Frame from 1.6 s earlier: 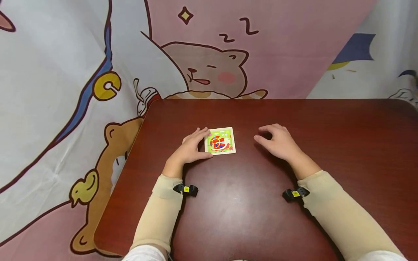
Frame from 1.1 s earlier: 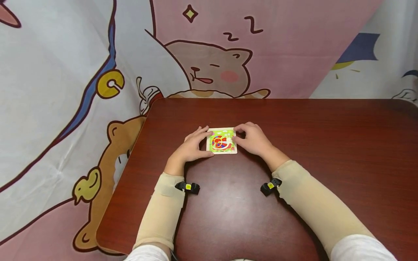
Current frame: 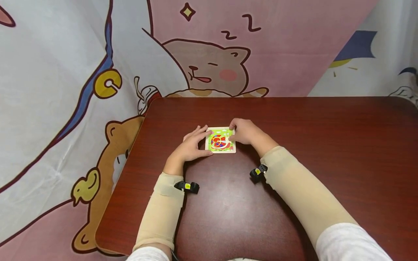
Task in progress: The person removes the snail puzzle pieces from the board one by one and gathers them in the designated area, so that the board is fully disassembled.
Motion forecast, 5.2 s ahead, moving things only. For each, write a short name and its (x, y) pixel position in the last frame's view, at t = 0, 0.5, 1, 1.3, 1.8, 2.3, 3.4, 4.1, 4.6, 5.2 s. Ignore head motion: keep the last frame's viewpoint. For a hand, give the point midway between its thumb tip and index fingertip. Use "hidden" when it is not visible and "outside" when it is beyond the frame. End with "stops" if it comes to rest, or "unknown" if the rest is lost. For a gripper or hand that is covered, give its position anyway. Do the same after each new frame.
right hand: (235, 134) (235, 135) (235, 134) (235, 134) (235, 134) (234, 134) (217, 133) (217, 133) (218, 133) (219, 130)

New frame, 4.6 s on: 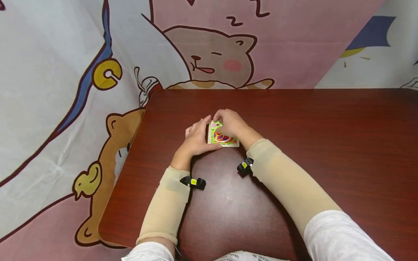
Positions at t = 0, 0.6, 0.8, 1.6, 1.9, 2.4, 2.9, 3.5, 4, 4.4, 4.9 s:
green jigsaw piece with pink flower: (216, 125) (219, 123) (230, 121) (268, 123) (271, 123) (268, 124) stops
right hand: (221, 126) (223, 123) (233, 122) (272, 123) (276, 124) (274, 123) (273, 115) (232, 124) (228, 126) stops

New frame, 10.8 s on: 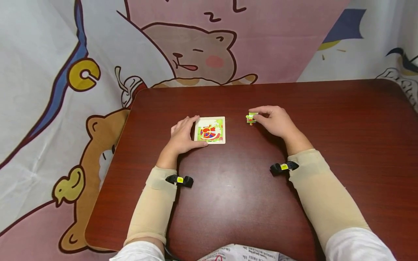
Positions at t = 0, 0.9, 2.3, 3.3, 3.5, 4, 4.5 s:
green jigsaw piece with two tabs: (252, 115) (262, 118) stops
right hand: (257, 114) (269, 115) (269, 113) (227, 120) (225, 122) stops

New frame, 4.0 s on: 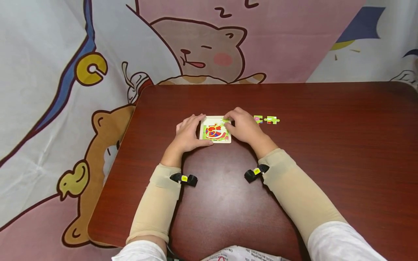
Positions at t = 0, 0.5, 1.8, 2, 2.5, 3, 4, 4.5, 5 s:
green and white corner jigsaw piece: (226, 122) (226, 122) (225, 121) (226, 121) (224, 121) (225, 120) (253, 119) (275, 117) (293, 119)
right hand: (229, 122) (229, 123) (229, 122) (228, 122) (226, 122) (227, 120) (256, 119) (280, 117) (296, 118)

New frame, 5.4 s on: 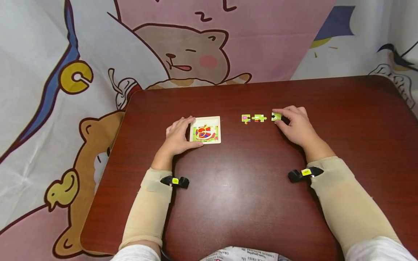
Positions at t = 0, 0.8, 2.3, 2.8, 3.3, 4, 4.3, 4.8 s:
right hand: (280, 115) (279, 116) (223, 120) (207, 126) (201, 129) stops

